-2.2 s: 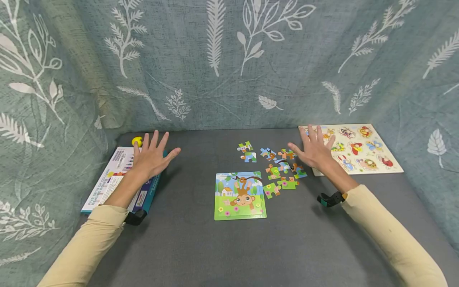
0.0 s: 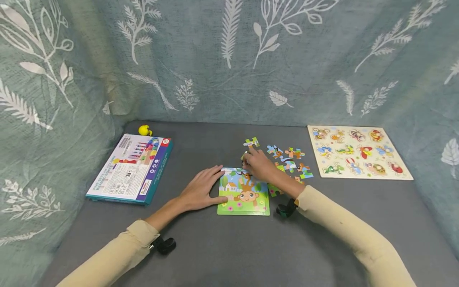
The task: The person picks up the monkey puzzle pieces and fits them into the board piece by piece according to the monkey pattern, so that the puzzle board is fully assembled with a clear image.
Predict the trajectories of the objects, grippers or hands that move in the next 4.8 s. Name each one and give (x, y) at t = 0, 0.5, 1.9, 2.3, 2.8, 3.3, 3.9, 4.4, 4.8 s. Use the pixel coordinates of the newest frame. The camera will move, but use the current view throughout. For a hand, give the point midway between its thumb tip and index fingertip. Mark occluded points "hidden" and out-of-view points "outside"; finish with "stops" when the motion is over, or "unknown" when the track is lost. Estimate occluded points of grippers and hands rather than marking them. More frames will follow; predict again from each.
puzzle piece with sky and green tree: (245, 157) (245, 159) (228, 178) stops
right hand: (234, 165) (237, 162) (223, 177) (224, 176) (223, 172) (223, 171) (231, 167) (259, 153) (263, 153)

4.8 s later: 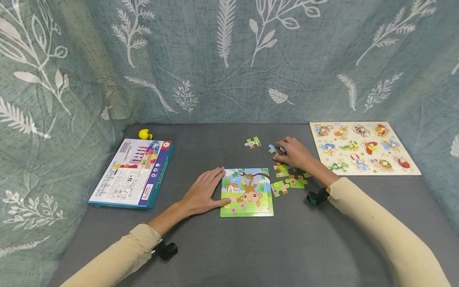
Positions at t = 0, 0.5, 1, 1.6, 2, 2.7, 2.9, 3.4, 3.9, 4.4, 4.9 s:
blue puzzle piece with leafy branch: (276, 150) (276, 149) (261, 161) (241, 177) (240, 177) (240, 177) (240, 177) (242, 176) (244, 177) stops

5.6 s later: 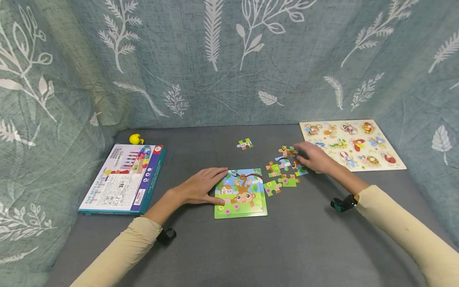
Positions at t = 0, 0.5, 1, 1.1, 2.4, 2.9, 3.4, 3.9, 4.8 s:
blue puzzle piece with curved branch: (283, 163) (283, 163) (283, 164) (283, 164) (264, 171) (254, 178) (253, 178) stops
right hand: (284, 152) (284, 157) (271, 164) (272, 166) (254, 171) (242, 181) (241, 180) (241, 178) (241, 183)

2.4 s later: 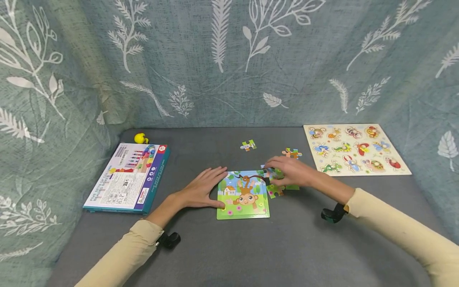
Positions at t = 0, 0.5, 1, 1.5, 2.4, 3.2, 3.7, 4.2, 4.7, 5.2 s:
blue puzzle piece with curved branch: (268, 173) (257, 179) stops
right hand: (258, 173) (245, 182) (244, 181) (245, 179) (244, 184) (244, 185) (245, 186) (245, 187) (240, 160) (235, 147)

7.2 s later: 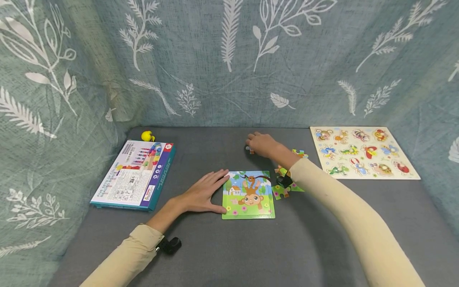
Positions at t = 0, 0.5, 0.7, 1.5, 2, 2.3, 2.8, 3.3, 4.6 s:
green puzzle piece with house: (250, 149) (254, 152) (256, 163) (236, 190) (234, 194) stops
right hand: (241, 146) (244, 151) (242, 159) (228, 188) (223, 196) (223, 193) (224, 196) (226, 198) (302, 190)

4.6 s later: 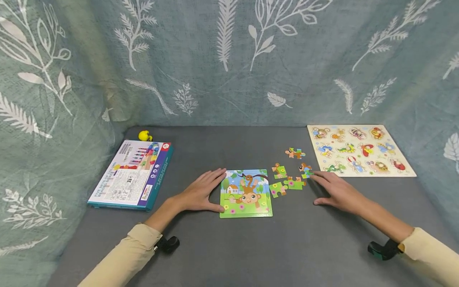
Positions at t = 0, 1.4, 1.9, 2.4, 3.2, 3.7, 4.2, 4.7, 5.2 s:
orange puzzle piece with monkey face: (296, 153) (286, 152) (283, 150) (283, 151) (246, 193) stops
right hand: (299, 189) (271, 157) (272, 153) (273, 153) (240, 190) (236, 194) stops

